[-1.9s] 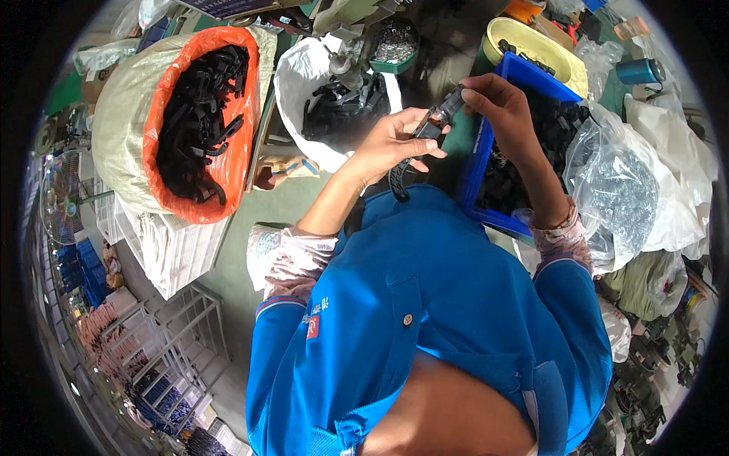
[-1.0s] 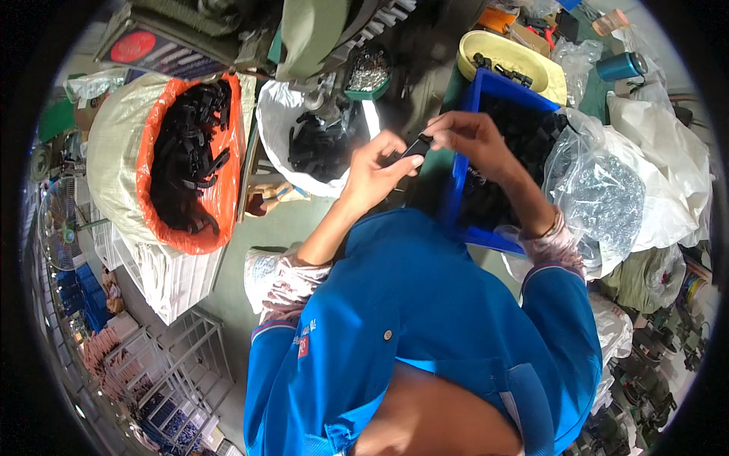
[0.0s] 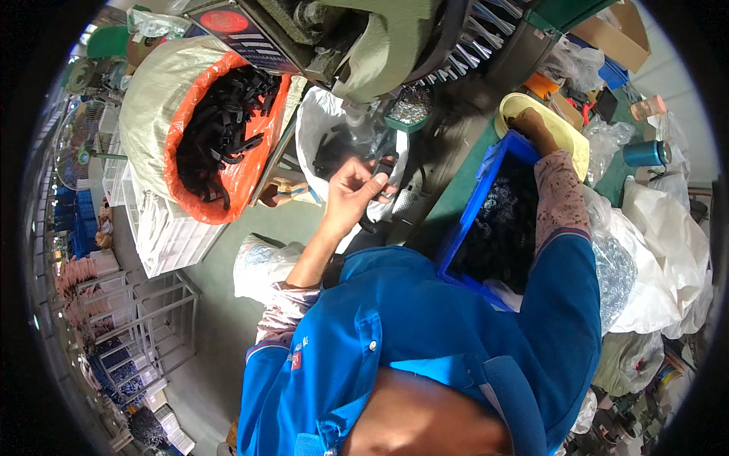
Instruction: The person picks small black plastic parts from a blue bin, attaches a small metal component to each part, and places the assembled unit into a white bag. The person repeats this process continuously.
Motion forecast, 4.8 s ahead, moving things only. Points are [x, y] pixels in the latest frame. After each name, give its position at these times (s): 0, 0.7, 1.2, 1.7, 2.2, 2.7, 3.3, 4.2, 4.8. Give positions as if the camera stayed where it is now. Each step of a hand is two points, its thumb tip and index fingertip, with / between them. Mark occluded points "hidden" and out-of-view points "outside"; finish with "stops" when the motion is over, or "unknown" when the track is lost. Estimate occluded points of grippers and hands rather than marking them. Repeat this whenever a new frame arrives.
black plastic ratchet strap: [371, 180] [368, 156] [350, 161] [344, 121] [351, 112] [346, 112] [335, 139] hidden hidden
small black buckle lever: [383, 170] [382, 147] [366, 150] hidden hidden hidden hidden hidden hidden
black buckle base: hidden [481, 112] [394, 141] [382, 117] [397, 111] [376, 110] hidden hidden hidden
black plastic ratchet strap: hidden hidden hidden hidden hidden hidden hidden [303, 164] [384, 198]
left hand: [382, 177]/[370, 183] [380, 166]/[363, 171] [360, 167]/[341, 166] [340, 130]/[340, 116] [352, 122]/[347, 108] [343, 122]/[342, 112] [324, 145]/[322, 123] [287, 149]/[295, 140] [405, 188]/[412, 178]
right hand: [508, 121]/[521, 123] [489, 120]/[484, 109] [393, 150]/[389, 134] [382, 129]/[380, 113] [390, 122]/[396, 109] [426, 111]/[427, 97] [447, 106]/[454, 102] [362, 101]/[364, 104] [522, 243]/[523, 236]

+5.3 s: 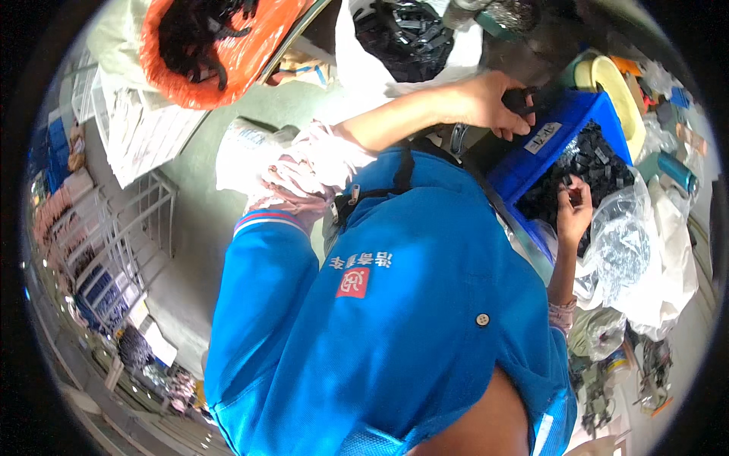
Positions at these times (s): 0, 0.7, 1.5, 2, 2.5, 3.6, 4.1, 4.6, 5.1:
black plastic ratchet strap: [513, 105] [488, 146] [545, 150] [553, 155] [537, 158] [503, 91] [500, 87] [483, 118] [491, 134]
small black buckle lever: [573, 194] [521, 150] [555, 169] [561, 171] [547, 171] [529, 106] [543, 110] [562, 114] [549, 113]
small metal spring: hidden hidden [553, 174] [558, 176] [558, 169] [535, 93] hidden hidden hidden
left hand: [529, 132]/[527, 119] [516, 152]/[526, 140] [554, 178]/[555, 166] [560, 177]/[561, 169] [562, 171]/[558, 158] [531, 104]/[535, 84] [527, 99]/[525, 94] [514, 95]/[525, 88] [523, 129]/[533, 117]
right hand: [562, 188]/[570, 179] [563, 190]/[565, 182] [563, 187]/[558, 171] [562, 186]/[559, 178] [556, 180]/[565, 169] [538, 127]/[532, 111] [555, 123]/[555, 111] [583, 121]/[573, 102] [568, 114]/[564, 105]

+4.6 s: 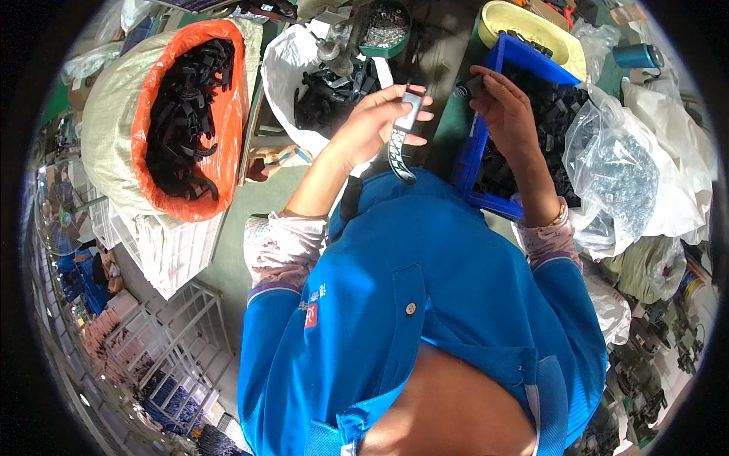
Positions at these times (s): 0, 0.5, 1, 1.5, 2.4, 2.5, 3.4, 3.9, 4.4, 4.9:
black plastic ratchet strap: [399, 137] [411, 146] [417, 145] [418, 118] [380, 83] [371, 88] [316, 58] [318, 44] [326, 47] [320, 48]
small black buckle lever: [470, 87] [454, 95] [440, 109] [436, 108] [392, 73] [387, 79] hidden hidden hidden hidden
black buckle base: hidden hidden hidden hidden [443, 53] [426, 63] [354, 45] [368, 33] [366, 37] [376, 39]
left hand: [409, 102]/[422, 88] [433, 125]/[443, 108] [440, 120]/[444, 105] [431, 112]/[419, 119] [393, 95]/[377, 100] [386, 98]/[368, 102] [312, 68]/[315, 45] [326, 53]/[333, 26] [333, 52]/[316, 45] [316, 63]/[315, 53]
right hand: [490, 79]/[475, 68] [469, 83]/[464, 77] [453, 104]/[448, 100] [524, 18]/[518, 19] [455, 63]/[448, 45] [438, 73]/[431, 54] [351, 55]/[344, 40] [363, 41]/[365, 39] [362, 45]/[361, 35] [398, 42]/[387, 30]

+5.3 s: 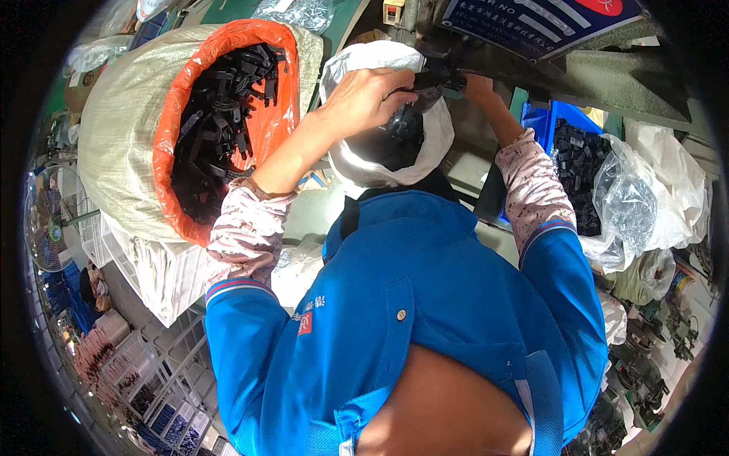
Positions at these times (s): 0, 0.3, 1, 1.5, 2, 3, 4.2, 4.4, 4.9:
black plastic ratchet strap: hidden hidden hidden [260, 169] [426, 162] [502, 188] [517, 164] [511, 159] [486, 148]
small black buckle lever: hidden hidden hidden hidden hidden [523, 192] [535, 159] [531, 164] [519, 153]
small metal spring: hidden hidden hidden hidden hidden hidden [540, 157] [533, 153] [507, 148]
left hand: [406, 96]/[408, 85] [416, 100]/[415, 90] [231, 163]/[209, 174] [249, 164]/[255, 150] [443, 149]/[437, 144] [524, 194]/[524, 180] [534, 171]/[537, 153] [530, 165]/[531, 151] [504, 157]/[499, 153]
right hand: [455, 81]/[455, 63] [468, 72]/[473, 58] [470, 65]/[469, 60] [433, 78]/[431, 69] [458, 115]/[458, 105] [537, 180]/[537, 171] [554, 172]/[549, 151] [542, 174]/[531, 162] [532, 161]/[525, 148]

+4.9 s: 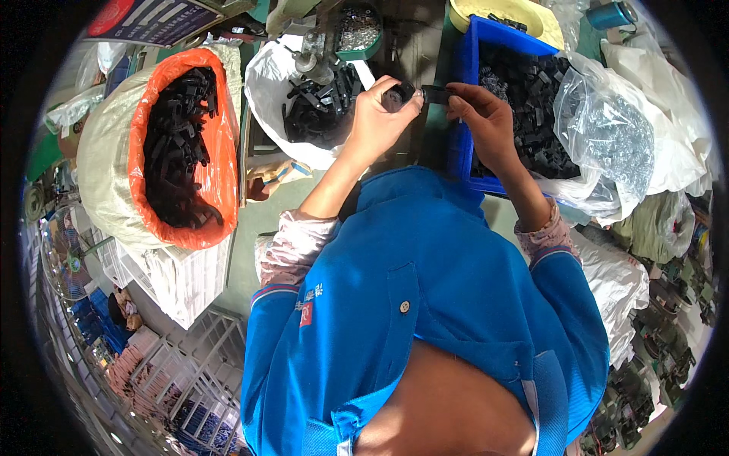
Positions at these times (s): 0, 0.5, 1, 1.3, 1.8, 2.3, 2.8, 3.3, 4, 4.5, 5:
black plastic ratchet strap: [394, 99] [394, 118] [402, 141] [403, 146] [404, 144] [410, 132] [411, 132] [411, 113] [362, 95] [325, 97] [299, 96]
small black buckle lever: [437, 95] [453, 72] [439, 80] [435, 89] [429, 97] [436, 100] [431, 108] [431, 101] [374, 77] [334, 82] hidden
black buckle base: hidden hidden hidden hidden hidden hidden hidden hidden [469, 1] [366, 61] [333, 67]
left hand: [418, 103]/[412, 101] [377, 86]/[406, 86] [417, 122]/[423, 104] [419, 125]/[425, 105] [419, 122]/[420, 106] [430, 120]/[427, 104] [436, 117]/[426, 103] [425, 112]/[413, 120] [375, 99]/[365, 109] [341, 103]/[319, 112] [312, 102]/[289, 112]
right hand: [454, 100]/[448, 89] [472, 73]/[459, 66] [457, 69]/[446, 64] [446, 78]/[439, 73] [439, 87]/[434, 81] [449, 89]/[445, 83] [446, 102]/[441, 101] [495, 9]/[493, 10] outside [376, 68]/[367, 52] [342, 73]/[332, 60]

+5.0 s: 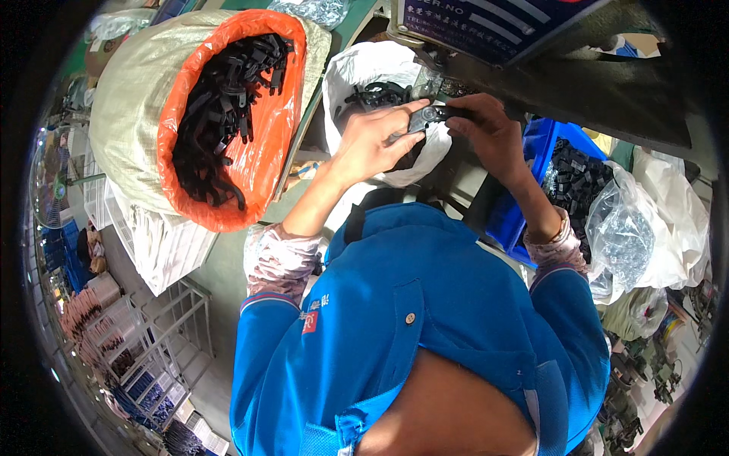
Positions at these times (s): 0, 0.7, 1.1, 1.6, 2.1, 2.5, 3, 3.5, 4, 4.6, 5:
black plastic ratchet strap: [408, 127] [409, 97] [416, 90] [405, 92] [418, 93] hidden hidden hidden hidden hidden hidden
black buckle base: [449, 113] [447, 91] [453, 89] [444, 87] [450, 86] hidden hidden hidden hidden hidden hidden
black plastic ratchet strap: hidden hidden hidden hidden hidden hidden [258, 121] [332, 144] [499, 206] [495, 206] [486, 190]
small black buckle lever: hidden hidden hidden hidden hidden hidden hidden hidden [551, 233] [511, 210] [503, 197]
left hand: [417, 138]/[392, 137] [413, 102]/[408, 89] [416, 101]/[407, 88] [406, 104]/[402, 91] [413, 113]/[406, 93] [257, 127]/[242, 121] [246, 138]/[250, 120] [329, 135]/[324, 121] [521, 204]/[524, 196] [504, 222]/[517, 204] [502, 205]/[507, 191]
right hand: [454, 123]/[450, 106] [437, 102]/[441, 85] [447, 97]/[447, 87] [459, 87]/[458, 73] [479, 81]/[481, 73] [475, 80]/[475, 77] [438, 78]/[433, 75] [505, 180]/[508, 171] [546, 236]/[555, 223] [524, 221]/[523, 212] [514, 203]/[510, 197]

